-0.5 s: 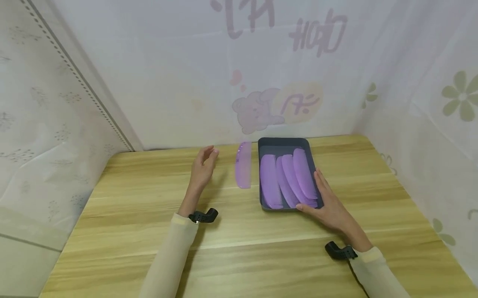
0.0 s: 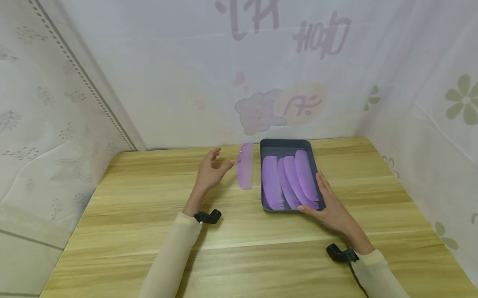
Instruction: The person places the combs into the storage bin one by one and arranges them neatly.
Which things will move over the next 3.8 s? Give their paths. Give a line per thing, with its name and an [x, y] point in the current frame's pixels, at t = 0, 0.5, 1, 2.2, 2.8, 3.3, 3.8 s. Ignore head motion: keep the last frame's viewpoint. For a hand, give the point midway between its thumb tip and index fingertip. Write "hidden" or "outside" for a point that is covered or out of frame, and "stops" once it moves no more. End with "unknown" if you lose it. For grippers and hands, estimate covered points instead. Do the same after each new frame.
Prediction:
purple plastic comb: [245, 166] [245, 166] [245, 165] [240, 167] [244, 167] [257, 170] [270, 177]
left hand: [221, 155] [236, 160] [239, 161] [228, 162] [232, 161] [245, 163] [255, 166]

